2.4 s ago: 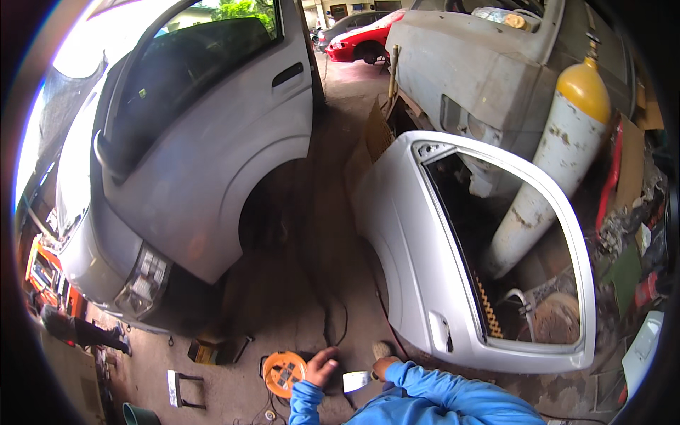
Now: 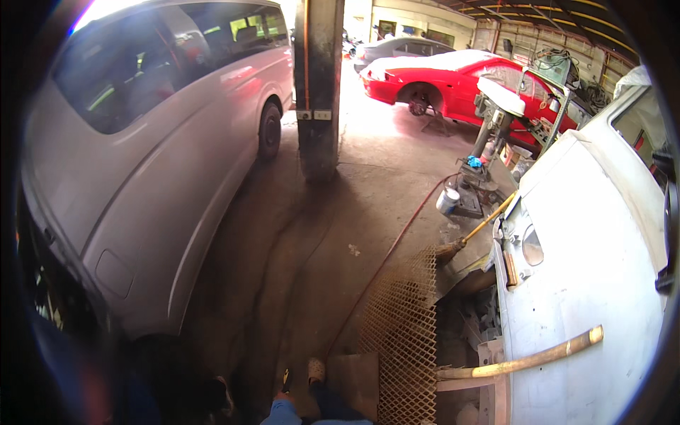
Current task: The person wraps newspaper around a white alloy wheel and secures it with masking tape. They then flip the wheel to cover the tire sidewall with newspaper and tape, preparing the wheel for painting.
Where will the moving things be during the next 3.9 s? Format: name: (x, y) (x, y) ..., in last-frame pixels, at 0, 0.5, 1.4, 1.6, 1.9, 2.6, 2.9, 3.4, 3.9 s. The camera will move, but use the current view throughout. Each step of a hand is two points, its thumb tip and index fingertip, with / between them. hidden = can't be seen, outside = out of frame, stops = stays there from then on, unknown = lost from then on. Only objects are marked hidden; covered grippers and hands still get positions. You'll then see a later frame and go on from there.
putty knife with black and yellow handle: (286, 380) (284, 278) (348, 193) (346, 187) (370, 159) (408, 118) (420, 103) (484, 90) (509, 122)
left hand: (292, 395)/(281, 393) (287, 296)/(281, 293) (343, 197)/(339, 198) (345, 190)/(339, 194) (347, 176)/(339, 181) (406, 123)/(404, 125) (408, 106)/(408, 108) (424, 101)/(422, 101) (443, 115)/(441, 115)

